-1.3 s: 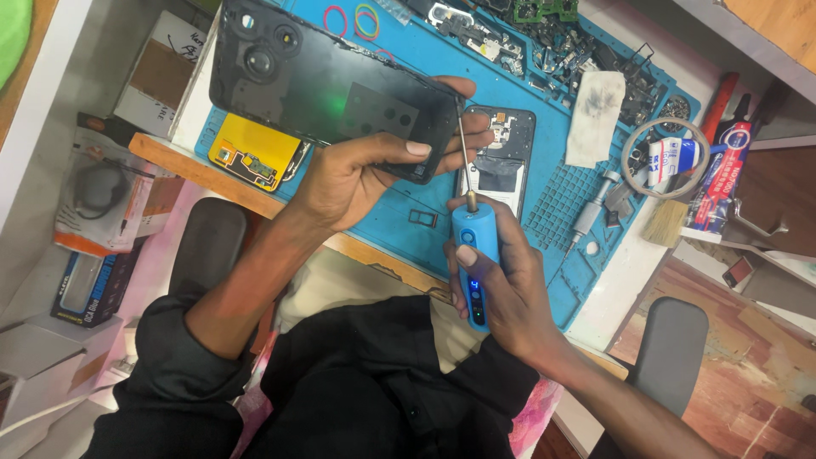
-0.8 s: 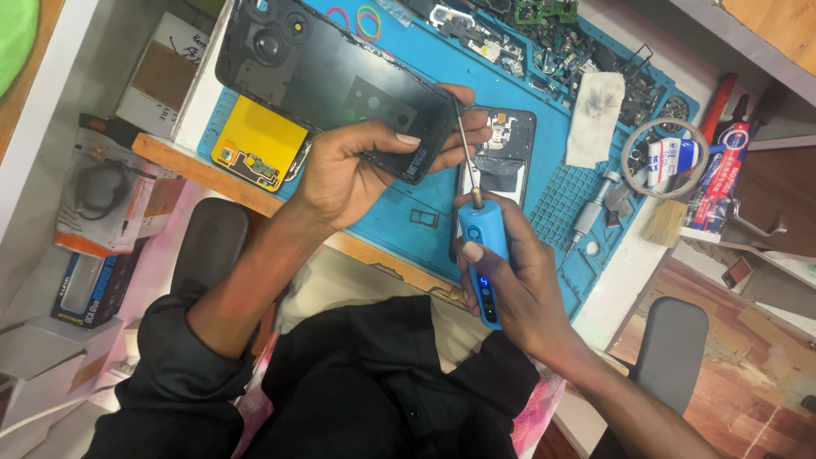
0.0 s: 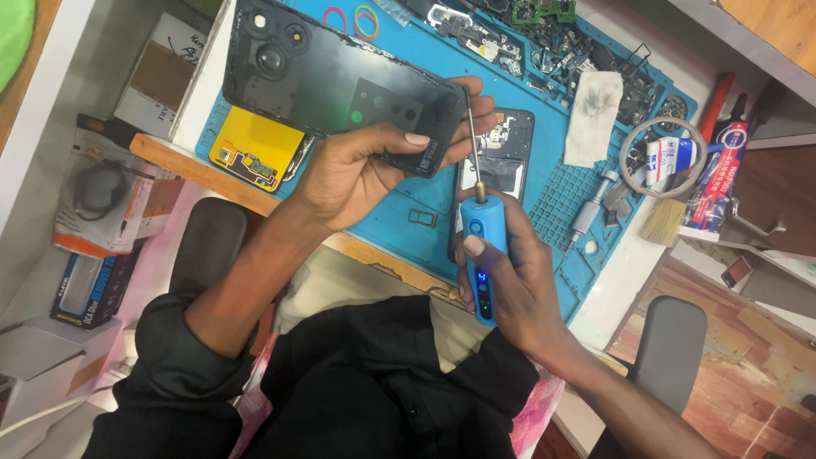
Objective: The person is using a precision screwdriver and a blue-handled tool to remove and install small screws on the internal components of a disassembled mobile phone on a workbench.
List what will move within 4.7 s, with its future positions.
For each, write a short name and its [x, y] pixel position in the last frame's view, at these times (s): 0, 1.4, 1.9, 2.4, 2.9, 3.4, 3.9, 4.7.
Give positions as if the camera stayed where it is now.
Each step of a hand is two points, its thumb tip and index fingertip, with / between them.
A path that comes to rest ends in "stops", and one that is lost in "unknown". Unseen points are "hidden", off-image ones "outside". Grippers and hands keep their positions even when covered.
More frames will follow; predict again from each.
black phone back cover: [344, 87] [305, 112] [307, 109] [313, 105] stops
blue rotary tool with metal tip: [485, 245] [467, 253] [476, 249] [474, 244] [462, 255] [472, 251] stops
left hand: [416, 142]/[470, 89] [431, 140]/[393, 63] [429, 137]/[389, 66] [421, 124]/[402, 64] [397, 96]/[385, 54] [410, 104]/[392, 56] stops
right hand: [468, 237]/[463, 198] [447, 252]/[440, 215] [452, 253]/[444, 217] [455, 243]/[446, 204] [440, 257]/[429, 223] [448, 250]/[439, 216] stops

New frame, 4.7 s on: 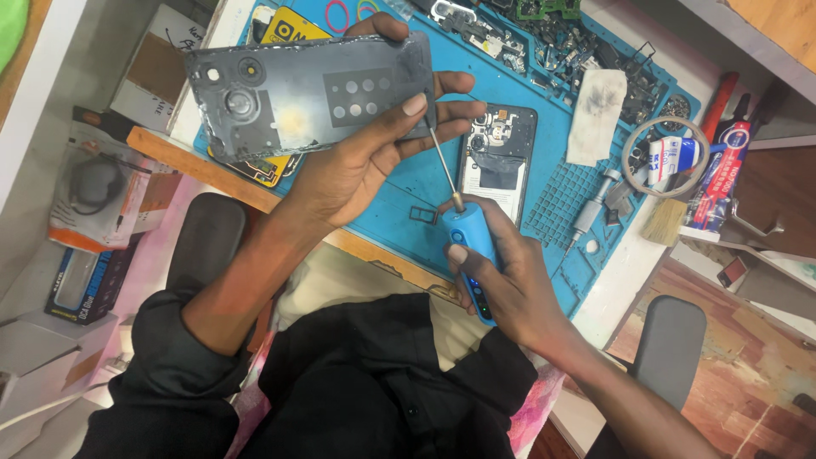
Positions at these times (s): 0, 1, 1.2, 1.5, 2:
black phone back cover: [312, 97] [345, 87] [348, 94] [351, 94] [347, 86]
blue rotary tool with metal tip: [472, 247] [498, 228] [511, 230] [504, 233] [503, 231]
left hand: [415, 103]/[401, 45] [407, 111]/[459, 79] [404, 167]/[458, 61] [395, 177]/[476, 98] [396, 137]/[459, 108]
right hand: [448, 247]/[438, 215] [476, 230]/[475, 189] [485, 241]/[485, 193] [480, 245]/[476, 203] [480, 241]/[476, 200]

